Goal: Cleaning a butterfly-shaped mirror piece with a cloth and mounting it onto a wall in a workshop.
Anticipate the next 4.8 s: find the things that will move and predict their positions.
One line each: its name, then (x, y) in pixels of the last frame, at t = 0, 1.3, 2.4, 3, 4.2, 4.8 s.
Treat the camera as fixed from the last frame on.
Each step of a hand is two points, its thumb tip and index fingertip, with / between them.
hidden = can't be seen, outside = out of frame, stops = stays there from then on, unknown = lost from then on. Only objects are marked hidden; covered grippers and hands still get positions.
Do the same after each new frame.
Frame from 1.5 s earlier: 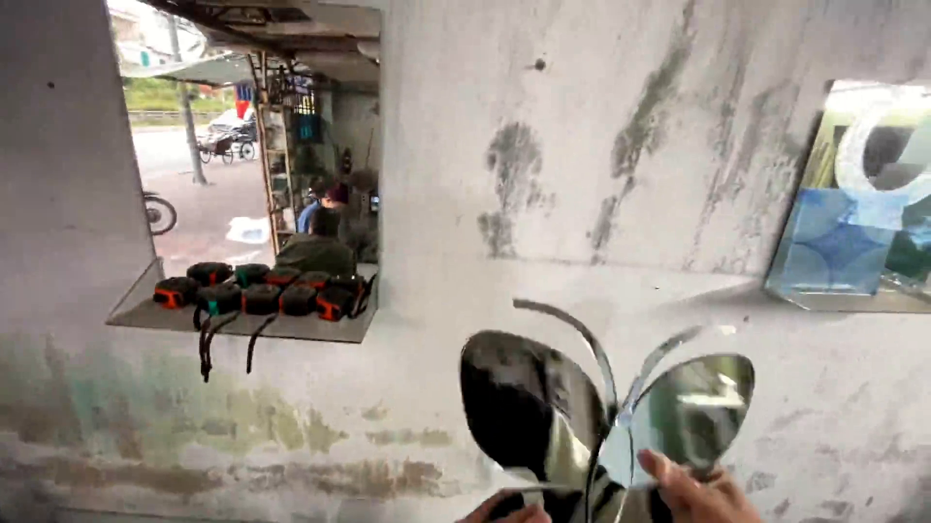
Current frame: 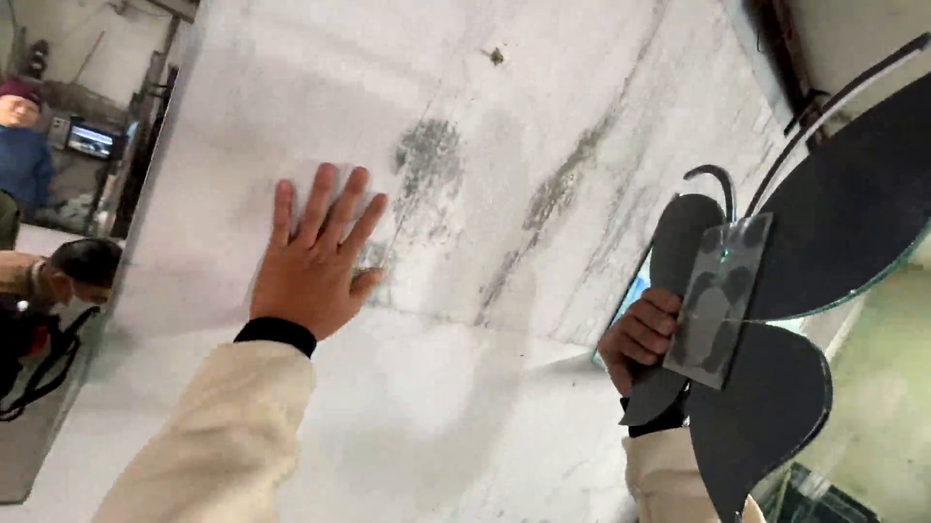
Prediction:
butterfly-shaped mirror: (742, 312) (518, 112) (506, 110) (508, 118) (508, 112) (510, 111)
left hand: (380, 271)/(383, 197) (382, 269)/(388, 210) (438, 205)/(402, 118) (440, 211)/(414, 129) (433, 203)/(418, 141) (435, 203)/(419, 141)
right hand: (684, 310)/(672, 308) (560, 139)/(555, 149) (538, 127)/(535, 156) (536, 134)/(536, 161) stops

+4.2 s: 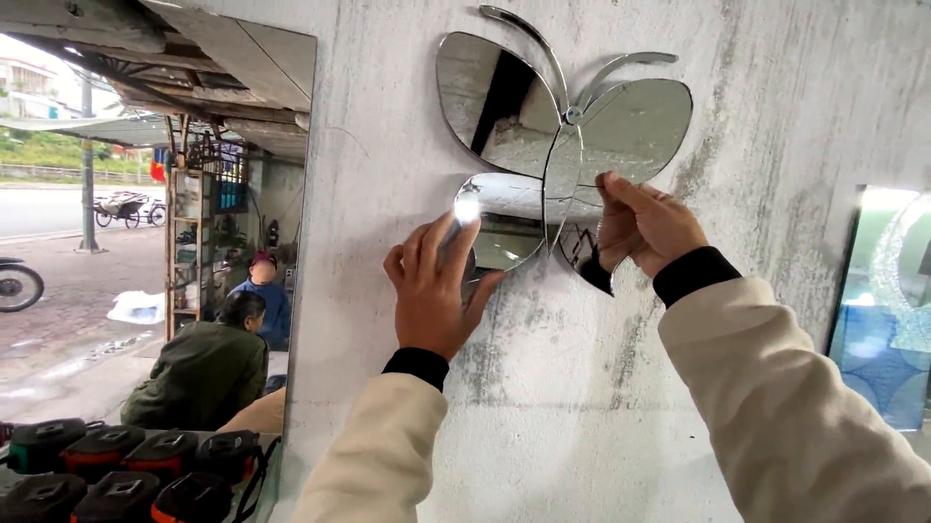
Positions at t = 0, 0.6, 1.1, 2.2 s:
butterfly-shaped mirror: (560, 163) (563, 161) (563, 173) (674, 178)
left hand: (507, 273)/(474, 221) (508, 272)/(475, 221) (504, 280)/(474, 231) (457, 276)/(444, 227)
right hand: (603, 167)/(614, 193) (611, 168)/(615, 189) (610, 180)/(616, 202) (720, 196)/(711, 207)

